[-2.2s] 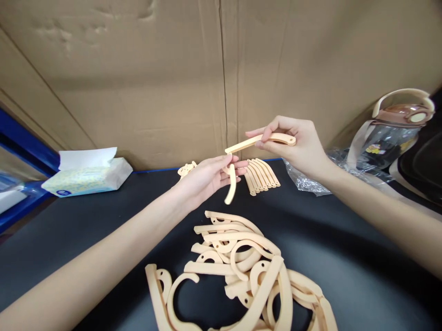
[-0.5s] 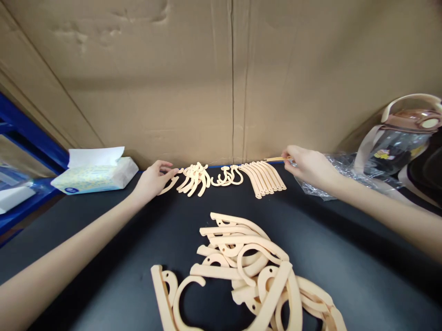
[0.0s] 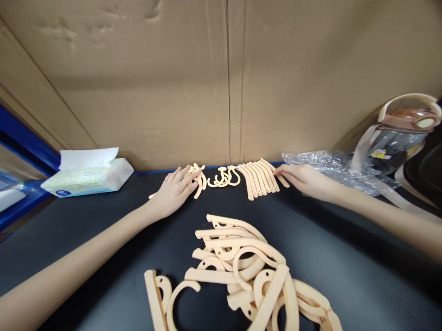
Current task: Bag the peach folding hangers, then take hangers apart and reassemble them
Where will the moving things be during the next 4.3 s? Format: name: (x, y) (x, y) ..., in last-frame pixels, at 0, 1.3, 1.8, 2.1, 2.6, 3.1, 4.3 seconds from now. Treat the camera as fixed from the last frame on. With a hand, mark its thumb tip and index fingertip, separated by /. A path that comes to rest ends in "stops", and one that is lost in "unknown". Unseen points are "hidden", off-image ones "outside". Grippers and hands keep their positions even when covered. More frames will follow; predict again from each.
peach folding hanger: (222, 322) (222, 322) (222, 322) (222, 322) outside (226, 295) (331, 155)
left hand: (196, 182)/(198, 171) (242, 185)/(243, 174) (201, 187)/(203, 176) (201, 186)/(201, 170) (229, 330)/(233, 248) (221, 260)/(219, 237) (249, 132)/(249, 144)
right hand: (282, 171)/(273, 176) (276, 189)/(268, 173) (264, 277)/(262, 260) (257, 254)/(267, 244) (277, 287)/(274, 288) (292, 267)/(287, 267) (271, 114)/(263, 121)

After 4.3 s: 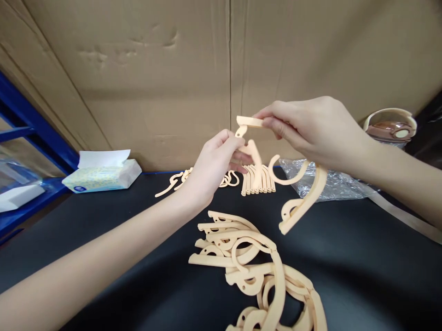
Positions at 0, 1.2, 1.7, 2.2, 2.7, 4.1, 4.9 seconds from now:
peach folding hanger: (304, 156) (307, 159) (215, 162) (219, 172) (224, 174) (228, 177) (243, 155)
small peach hanger end piece: (245, 145) (171, 185) (172, 184) hidden hidden hidden hidden
peach hanger arm: hidden hidden hidden hidden (257, 182) (271, 177) (276, 181)
left hand: (246, 138)/(245, 147) (193, 168)/(188, 168) (221, 171)/(224, 167) (221, 169)/(228, 178) (228, 167)/(224, 187) (237, 172)/(233, 180) (234, 157)/(235, 171)
right hand: (262, 125)/(257, 130) (270, 134)/(267, 138) (249, 160)/(248, 147) (242, 171)/(239, 169) (242, 170)/(251, 185) (255, 155)/(259, 165) (262, 159)/(251, 160)

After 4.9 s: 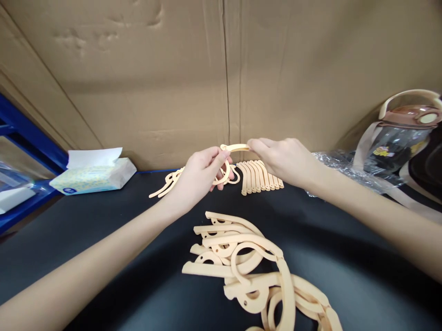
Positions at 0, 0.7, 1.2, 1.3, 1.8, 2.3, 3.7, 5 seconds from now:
peach folding hanger: (242, 148) (284, 160) (258, 132) (251, 144) (243, 187) (235, 174) hidden hidden
peach folding hanger: (271, 250) (271, 250) (271, 250) (271, 250) (271, 250) (271, 250) (271, 250) (285, 219)
row of peach hanger arms: (260, 177) (260, 177) (260, 177) (260, 177) (260, 177) (260, 177) (255, 176) (247, 187)
peach hanger hook: (223, 172) (215, 175) hidden hidden hidden hidden hidden hidden
left hand: (231, 150)/(233, 167) (223, 165)/(215, 162) (228, 163)/(237, 167) (217, 160)/(226, 160) (234, 165)/(242, 174) (228, 163)/(239, 179) (212, 239)/(219, 218) (230, 171)/(229, 187)
right hand: (264, 153)/(252, 154) (260, 140)/(253, 144) (263, 122)/(267, 124) (261, 129)/(267, 131) (244, 163)/(241, 163) (250, 167)/(239, 166) (263, 179)/(250, 181) (255, 178)/(259, 180)

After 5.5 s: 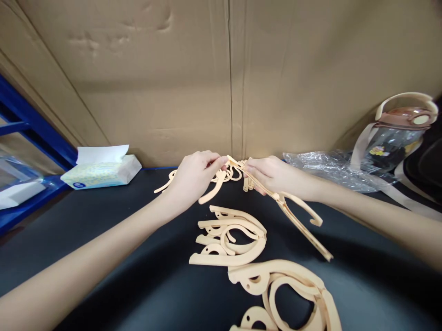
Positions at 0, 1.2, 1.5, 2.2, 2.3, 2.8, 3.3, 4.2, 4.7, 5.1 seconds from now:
peach folding hanger: (280, 197) (219, 151) (222, 168) (206, 203) (208, 214) (237, 187) (243, 178) (272, 170) (291, 183) (290, 172)
peach hanger arm: hidden hidden hidden (263, 179) (269, 168) (270, 169) hidden hidden hidden hidden
peach hanger hook: hidden hidden hidden hidden hidden hidden hidden (235, 180) (245, 182) (222, 170)
left hand: (227, 158)/(223, 175) (226, 166)/(229, 159) (226, 162)/(232, 168) (237, 174)/(231, 185) (238, 177)/(233, 191) (235, 171)/(223, 179) (228, 157)/(230, 171) (235, 162)/(231, 177) (242, 169)/(242, 180) (226, 153)/(220, 153)
right hand: (246, 168)/(252, 184) (250, 154)/(262, 149) (243, 171)/(245, 168) (242, 160)/(242, 175) (252, 152)/(251, 165) (254, 155)/(258, 161) (228, 163)/(233, 169) (252, 150)/(242, 152) (251, 161)/(250, 167) (260, 132)/(257, 136)

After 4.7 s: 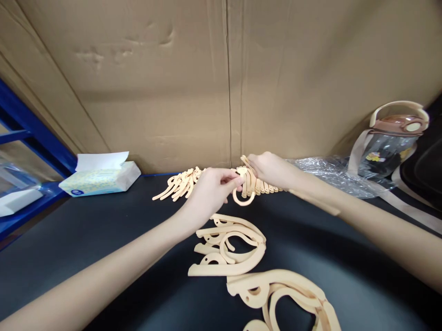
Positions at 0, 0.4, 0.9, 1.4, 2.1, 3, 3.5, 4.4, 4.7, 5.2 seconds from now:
peach folding hanger: (290, 189) (289, 179) (244, 152) (244, 178) (269, 164) (268, 180) hidden hidden hidden hidden
peach folding hanger: (242, 223) (242, 223) (242, 223) (242, 223) (242, 223) (244, 221) (244, 213) (251, 219) stops
row of peach hanger arms: (262, 185) (262, 185) (262, 185) (262, 185) (262, 185) (257, 180) (254, 180) (258, 179) stops
peach hanger hook: (244, 188) (221, 177) (226, 180) hidden hidden hidden hidden hidden hidden hidden
left hand: (242, 176)/(242, 187) (225, 160)/(220, 159) (220, 160)/(223, 167) (226, 159)/(227, 177) (193, 167)/(189, 170) (220, 216)/(217, 221) (221, 204)/(221, 206) (248, 195)/(247, 189) (247, 193)/(249, 189) (248, 193)/(248, 192)
right hand: (251, 167)/(249, 174) (259, 140)/(256, 144) (252, 155)/(250, 151) (246, 176)/(241, 180) (270, 164)/(269, 165) (267, 176)/(259, 180) (258, 182)/(256, 178) (269, 179)/(265, 171) (270, 178)/(266, 173) (270, 179)/(266, 180)

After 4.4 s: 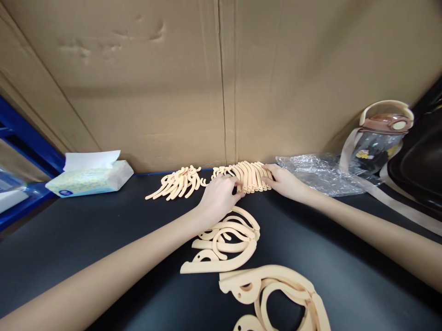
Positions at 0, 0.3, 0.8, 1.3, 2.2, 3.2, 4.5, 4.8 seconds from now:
peach folding hanger: (233, 252) (233, 252) (233, 252) (233, 252) (233, 252) (233, 252) (244, 212) (261, 169)
left hand: (241, 193)/(241, 187) (241, 192)/(242, 187) (241, 191)/(241, 191) (260, 197)/(261, 181) (248, 184)/(236, 178) (244, 176)/(243, 166) (211, 187)/(210, 184) (206, 160)/(215, 168)
right hand: (263, 176)/(258, 169) (263, 176)/(259, 171) (263, 177)/(260, 178) (263, 177)/(257, 172) (262, 176)/(257, 171) (263, 177)/(258, 170) (229, 187)/(243, 193) (239, 153)/(238, 155)

